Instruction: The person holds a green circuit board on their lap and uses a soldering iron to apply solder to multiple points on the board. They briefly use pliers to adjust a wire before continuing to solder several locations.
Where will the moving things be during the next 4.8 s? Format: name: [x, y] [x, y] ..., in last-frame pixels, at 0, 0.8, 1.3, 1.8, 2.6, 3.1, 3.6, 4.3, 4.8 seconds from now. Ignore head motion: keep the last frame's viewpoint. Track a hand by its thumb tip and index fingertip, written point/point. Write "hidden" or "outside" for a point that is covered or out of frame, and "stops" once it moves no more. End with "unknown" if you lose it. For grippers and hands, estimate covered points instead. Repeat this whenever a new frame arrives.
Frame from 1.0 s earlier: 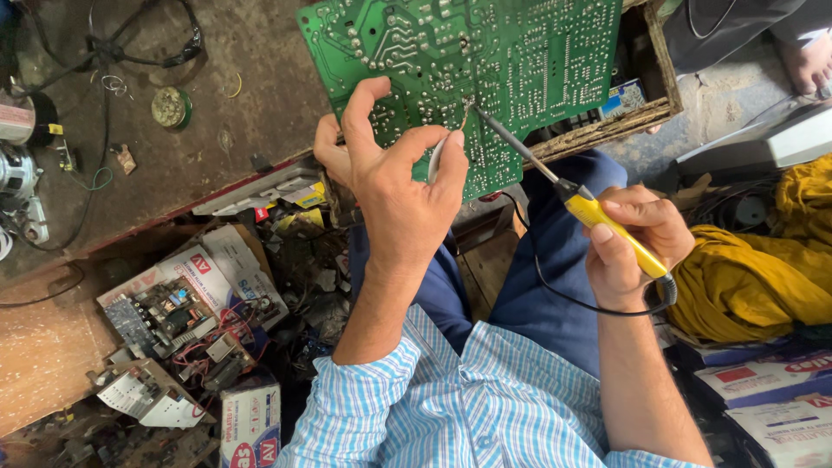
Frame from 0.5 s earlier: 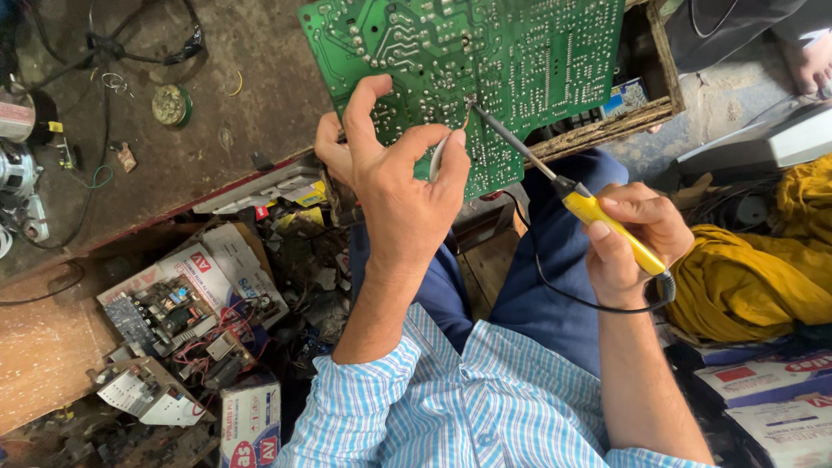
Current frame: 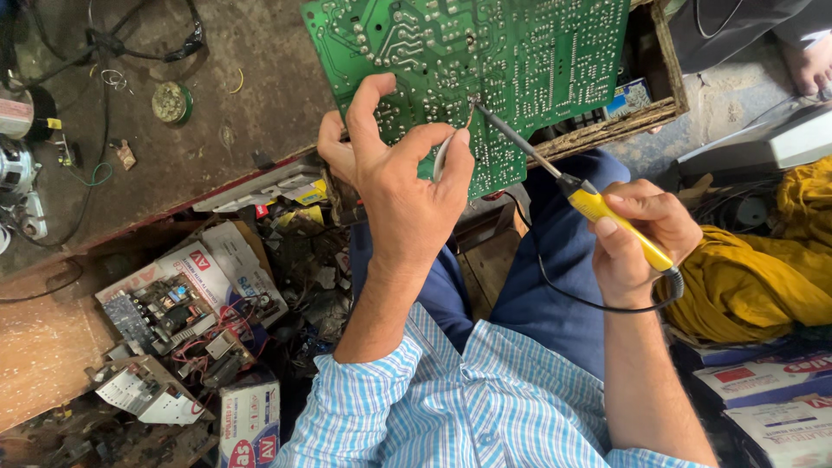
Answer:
yellow soldering iron: [584, 198] [586, 196] [581, 194] [603, 207] [587, 209] [579, 208] [573, 203] [555, 231] [576, 210]
right hand: [606, 217]/[615, 208] [613, 215]/[618, 207] [608, 215]/[610, 207] [632, 230]/[635, 219] [607, 232]/[621, 218] [599, 229]/[615, 216] [592, 223]/[607, 212] [570, 251]/[584, 246] [599, 238]/[613, 226]

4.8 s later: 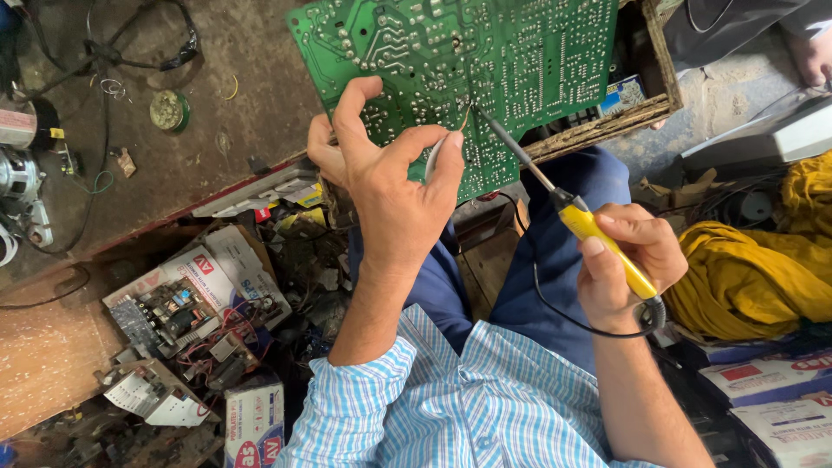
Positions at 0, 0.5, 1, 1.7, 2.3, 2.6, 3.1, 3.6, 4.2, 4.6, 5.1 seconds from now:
green circuit board: [465, 69] [465, 66] [464, 68] [454, 77] [463, 59] [463, 59] [464, 67] [448, 81] stops
yellow soldering iron: [572, 212] [568, 205] [565, 203] [605, 235] [632, 278] [674, 235] [660, 66] [612, 125] [596, 218] [546, 229] [535, 222]
white spool of desoldering wick: [434, 157] [434, 157] [434, 156] [401, 169] [136, 349] [344, 233] [398, 188] [373, 157] [400, 167] stops
left hand: [457, 142]/[447, 142] [457, 142]/[446, 140] [456, 141]/[445, 142] [426, 157]/[419, 152] [166, 340]/[160, 339] [341, 222]/[339, 213] [420, 166]/[409, 161] [400, 138]/[390, 136] [423, 158]/[412, 158] [424, 154]/[414, 153] [426, 150]/[415, 152]
right hand: [596, 239]/[609, 228] [591, 228]/[605, 216] [590, 225]/[597, 210] [633, 262]/[643, 245] [673, 307]/[674, 291] [716, 264]/[716, 253] [612, 133]/[634, 91] [570, 178]/[586, 146] [595, 257]/[627, 225] [559, 255]/[574, 230] [548, 246]/[561, 222]

